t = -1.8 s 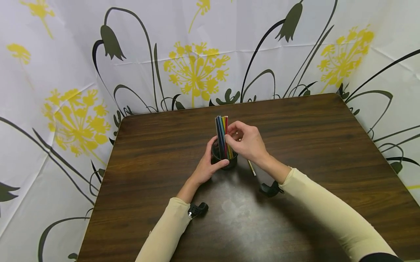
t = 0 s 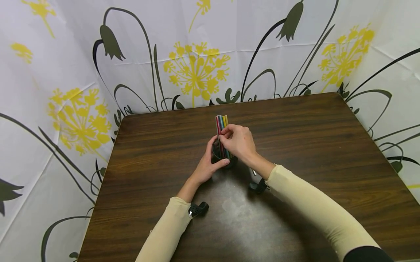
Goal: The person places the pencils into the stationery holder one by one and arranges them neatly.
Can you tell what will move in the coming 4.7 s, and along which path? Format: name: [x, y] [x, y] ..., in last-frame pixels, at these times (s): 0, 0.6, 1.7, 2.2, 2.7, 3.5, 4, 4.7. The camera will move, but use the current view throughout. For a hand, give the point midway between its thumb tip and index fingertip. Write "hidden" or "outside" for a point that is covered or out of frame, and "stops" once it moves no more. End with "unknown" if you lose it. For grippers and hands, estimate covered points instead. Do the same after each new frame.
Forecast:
yellow pencil: [253, 172] [253, 172] [253, 172] [249, 154] [251, 152] [245, 120] [234, 135] [229, 138]
right hand: [213, 135] [215, 136] [236, 146] [237, 148] [240, 145] [238, 120] [227, 135] [222, 141]

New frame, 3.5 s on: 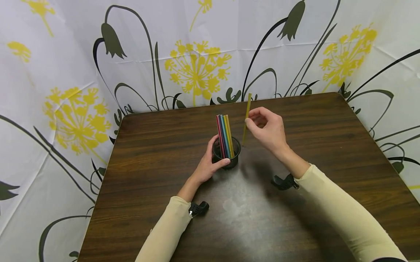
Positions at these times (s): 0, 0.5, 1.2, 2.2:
yellow pencil: [247, 119] [235, 134] [230, 137] [228, 136]
right hand: [239, 119] [228, 134] [223, 140] [220, 137]

